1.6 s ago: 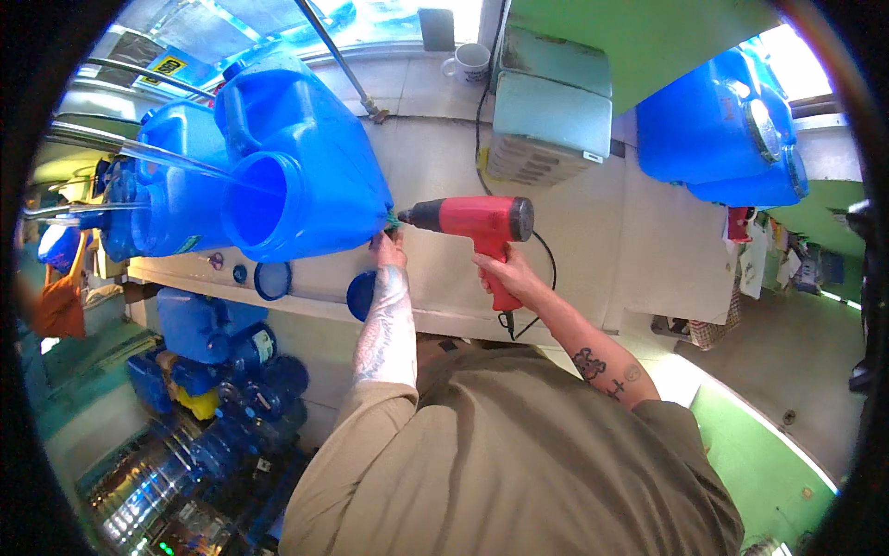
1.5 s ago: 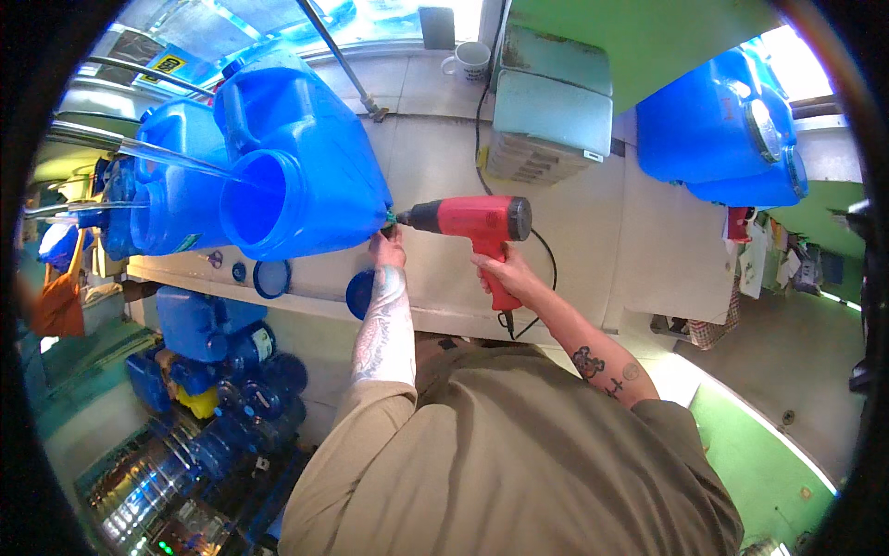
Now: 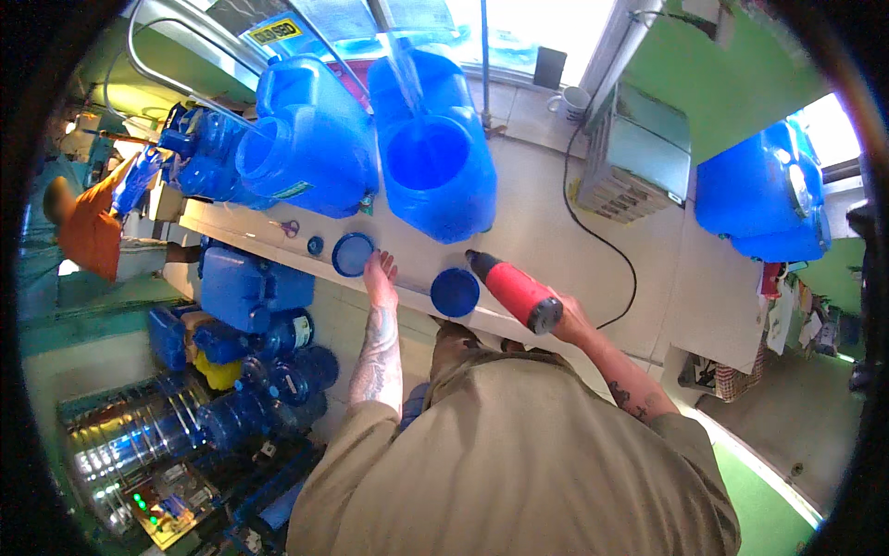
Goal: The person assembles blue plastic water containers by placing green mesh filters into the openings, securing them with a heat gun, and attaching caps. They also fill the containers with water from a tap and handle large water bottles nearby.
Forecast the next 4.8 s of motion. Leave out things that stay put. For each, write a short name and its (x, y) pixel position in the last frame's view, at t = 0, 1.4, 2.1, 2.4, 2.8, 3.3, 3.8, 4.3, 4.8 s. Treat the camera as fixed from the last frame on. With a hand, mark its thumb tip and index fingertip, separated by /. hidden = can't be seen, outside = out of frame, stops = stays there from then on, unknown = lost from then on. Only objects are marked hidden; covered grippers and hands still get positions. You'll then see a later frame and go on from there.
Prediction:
red heat gun: (517, 292) (390, 240) (548, 262) (626, 154) (643, 139) stops
left hand: (374, 253)/(378, 249) (367, 232)/(368, 225) (379, 187)/(370, 166) (396, 159)/(388, 129) (368, 155)/(360, 123) (365, 153)/(361, 122) (382, 158)/(375, 127) outside/(384, 527) unknown
right hand: (534, 319)/(533, 290) (413, 275)/(423, 256) (576, 291)/(577, 264) (654, 190)/(649, 154) (664, 161)/(657, 131) (640, 208)/(641, 200) (439, 166)/(468, 123) (598, 226)/(626, 197) (615, 243)/(617, 235)

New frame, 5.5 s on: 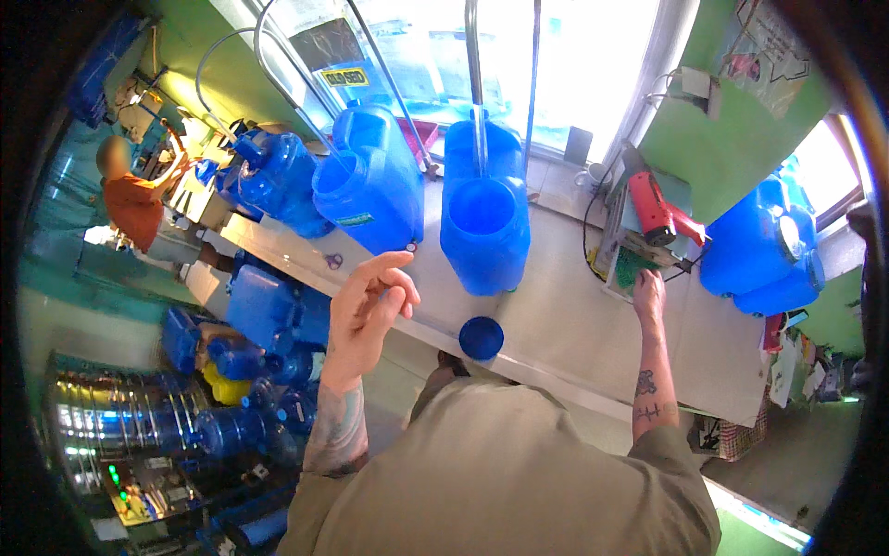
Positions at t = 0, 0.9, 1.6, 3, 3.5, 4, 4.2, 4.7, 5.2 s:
bunch of green plastic seals: (633, 271) (398, 199) (408, 233) (406, 246) (408, 243) (401, 261) (442, 287) (494, 310) (544, 348)
green plastic seal: hidden (347, 209) (296, 145) (363, 100) (354, 103) stops
green plastic seal: hidden hidden hidden hidden hidden hidden (416, 255) (446, 106) (493, 117)
left hand: (399, 290)/(409, 256) (353, 220)/(359, 213) (311, 158)/(313, 155) (375, 103)/(382, 101) (357, 97)/(357, 93) (391, 264)/(399, 251) (406, 252)/(410, 245) (443, 114)/(439, 107) (491, 114)/(494, 109)
right hand: (638, 273)/(641, 270) (400, 205)/(400, 207) (415, 238)/(415, 243) (412, 251)/(414, 257) (412, 250)/(414, 258) (404, 268)/(407, 263) (442, 290)/(446, 279) (493, 312)/(497, 303) (549, 347)/(553, 342)

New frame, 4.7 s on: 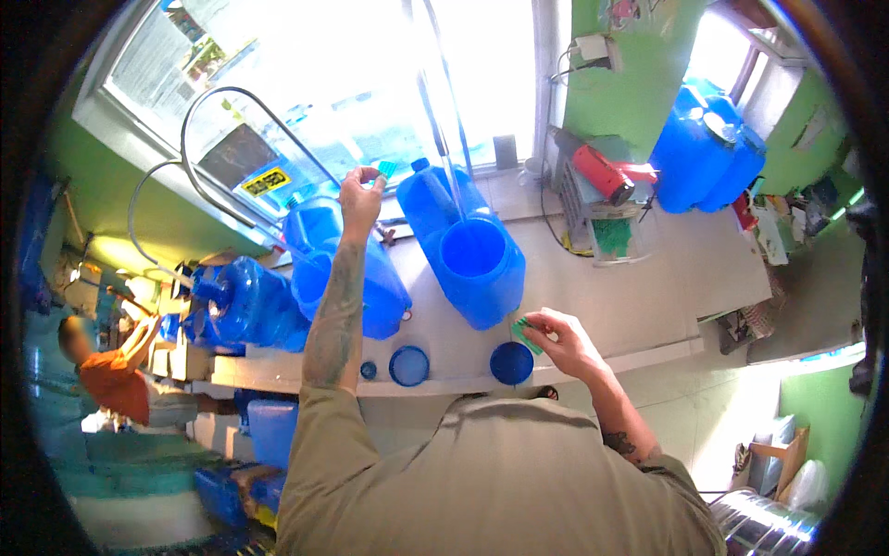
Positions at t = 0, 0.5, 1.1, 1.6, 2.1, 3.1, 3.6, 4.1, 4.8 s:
red heat gun: (600, 172) (600, 172) (600, 172) (600, 172) (591, 177) (521, 147) (527, 144) (542, 151) (667, 214)
bunch of green plastic seals: (525, 332) (580, 341) (615, 234) hidden hidden hidden hidden hidden hidden
green plastic seal: (385, 170) (423, 161) stops
left hand: (385, 178)/(377, 174) (424, 160)/(423, 154) (399, 170)/(394, 161) (400, 176)/(397, 169) (411, 174)/(407, 165) (424, 167)/(416, 156) (415, 167)/(409, 170) (437, 152)/(424, 151) (239, 233)/(241, 229)
right hand: (525, 334)/(522, 324) (582, 337)/(582, 331) (620, 243)/(627, 233) (636, 216)/(634, 203) (617, 195)/(605, 173) (538, 170)/(537, 173) (544, 163)/(541, 170) (558, 170)/(556, 181) (659, 247)/(654, 228)

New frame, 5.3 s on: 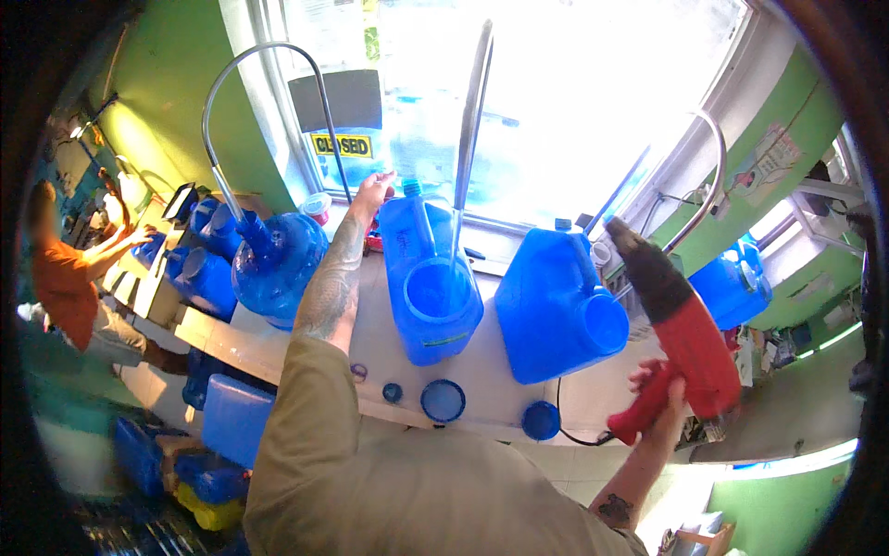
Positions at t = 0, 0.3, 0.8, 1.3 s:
red heat gun: (686, 345) (560, 251) (522, 229) (525, 239)
left hand: (398, 175)/(395, 179) (411, 191)/(409, 179) (401, 186)/(383, 183) (397, 189)/(384, 185)
right hand: (679, 379)/(658, 354) (561, 259)/(544, 262) (519, 235)/(505, 245) (521, 250)/(510, 256)

